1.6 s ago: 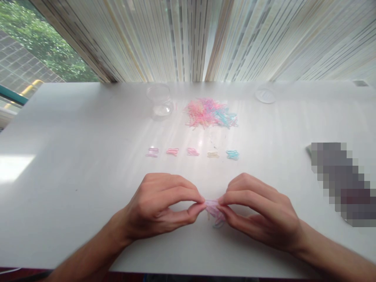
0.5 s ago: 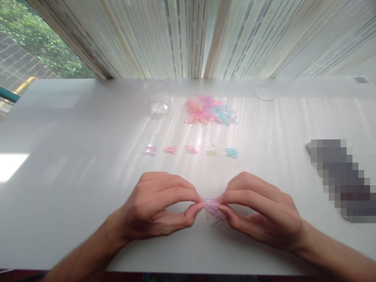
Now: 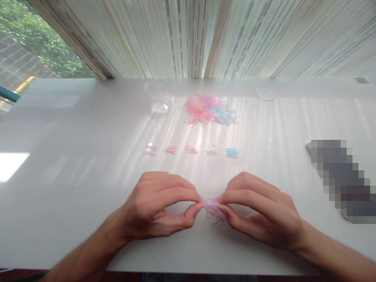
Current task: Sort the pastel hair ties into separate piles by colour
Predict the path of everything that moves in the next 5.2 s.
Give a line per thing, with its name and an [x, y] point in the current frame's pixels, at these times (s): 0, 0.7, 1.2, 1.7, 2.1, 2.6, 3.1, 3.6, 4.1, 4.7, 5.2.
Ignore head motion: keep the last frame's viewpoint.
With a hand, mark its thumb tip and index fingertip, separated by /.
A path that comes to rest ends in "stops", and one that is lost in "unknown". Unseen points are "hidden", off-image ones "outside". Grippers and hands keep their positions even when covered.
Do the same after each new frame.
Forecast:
purple hair tie: [207, 201] [155, 153] [155, 153] [155, 154] [156, 153] [161, 156] [168, 158] [175, 156] [188, 154] [140, 150] [146, 153]
left hand: [202, 199]/[204, 203] [148, 154]/[148, 156] [147, 156]/[146, 158] [150, 155]/[147, 157] [149, 154]/[148, 154] [154, 158]/[151, 159] [161, 161]/[159, 164] [169, 157]/[167, 160] [180, 156]/[185, 157] [132, 153]/[135, 153] [139, 156]/[142, 156]
right hand: [223, 201]/[218, 206] [228, 197]/[220, 201] [228, 194]/[221, 198] [228, 192]/[221, 196] [227, 192]/[221, 196] [225, 187]/[220, 193] [224, 187]/[218, 192] [223, 187]/[218, 193] [222, 188]/[218, 193] [225, 186]/[219, 195] [225, 185]/[219, 194]

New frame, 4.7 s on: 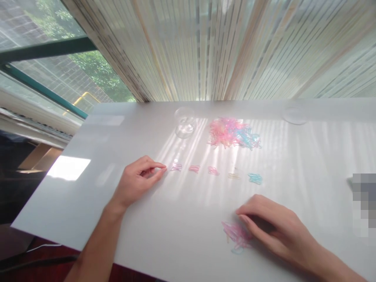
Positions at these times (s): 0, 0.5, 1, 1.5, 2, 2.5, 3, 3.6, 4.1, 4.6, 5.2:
left hand: [162, 170]/[164, 170] [167, 172]/[169, 172] [170, 171]/[171, 165] [167, 171]/[167, 166] [203, 231]/[210, 216] [226, 234]/[229, 230] [227, 237]/[228, 232] [228, 244]/[233, 241] [225, 239]/[230, 237] [223, 240]/[230, 238] [226, 242]/[229, 238]
right hand: [247, 214]/[240, 223] [247, 214]/[240, 222] [245, 212]/[240, 219] [240, 212]/[235, 217] [253, 243]/[245, 235] [244, 244]/[239, 237] [253, 244]/[245, 239] [246, 246]/[236, 242] [251, 246]/[242, 245] [245, 247]/[238, 243] [245, 245]/[237, 241]

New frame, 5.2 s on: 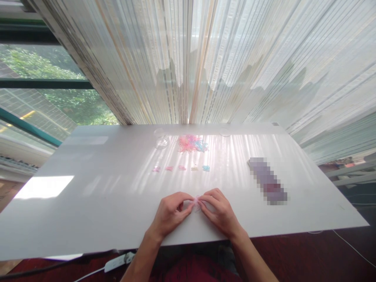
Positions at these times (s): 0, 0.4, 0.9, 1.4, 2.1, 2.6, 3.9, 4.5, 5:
purple hair tie: hidden hidden hidden hidden hidden [195, 198] [196, 200] [155, 172] [156, 171]
left hand: [192, 204]/[193, 202] [191, 203]/[193, 202] [191, 203]/[193, 200] [192, 203]/[193, 202] [191, 203]/[193, 202] [190, 202]/[192, 201] [191, 204]/[193, 203] [149, 175]/[151, 175] [151, 174]/[153, 172]

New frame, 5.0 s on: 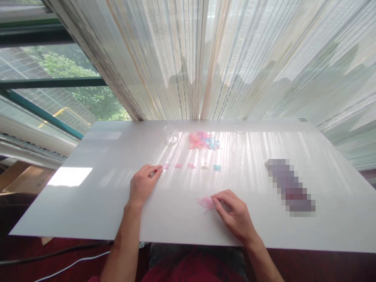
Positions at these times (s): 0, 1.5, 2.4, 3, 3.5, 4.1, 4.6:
purple hair tie: hidden hidden [167, 179] [167, 169] [167, 167] [166, 167] hidden
left hand: [160, 170]/[162, 168] [205, 205]/[207, 200] [166, 183]/[167, 178] [163, 171]/[162, 169] [163, 170]/[164, 168] [162, 171]/[163, 165] [187, 196]/[187, 192]

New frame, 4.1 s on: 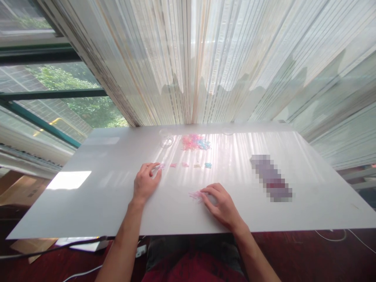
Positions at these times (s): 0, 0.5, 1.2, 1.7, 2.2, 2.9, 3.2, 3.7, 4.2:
left hand: [159, 170]/[159, 164] [181, 190]/[181, 186] [191, 197]/[191, 198] [195, 198]/[196, 198] stops

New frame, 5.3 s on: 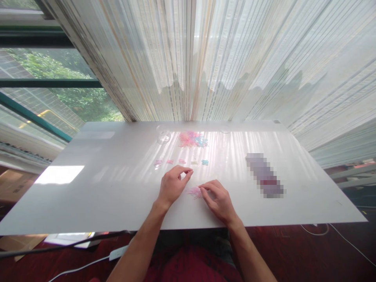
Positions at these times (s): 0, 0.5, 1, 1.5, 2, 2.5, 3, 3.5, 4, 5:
pale yellow hair tie: [194, 171] [196, 163] [195, 163] [196, 165] [195, 163] [194, 163] hidden hidden hidden hidden
purple hair tie: hidden hidden hidden hidden hidden hidden hidden hidden [195, 191] [159, 163]
left hand: [190, 172]/[192, 172] [191, 164]/[192, 164] [191, 166]/[191, 162] [192, 168]/[192, 168] [189, 164]/[189, 165] [188, 167]/[189, 166] [191, 196]/[194, 189] [191, 192]/[194, 191] [191, 192]/[193, 192] [156, 167]/[157, 160]

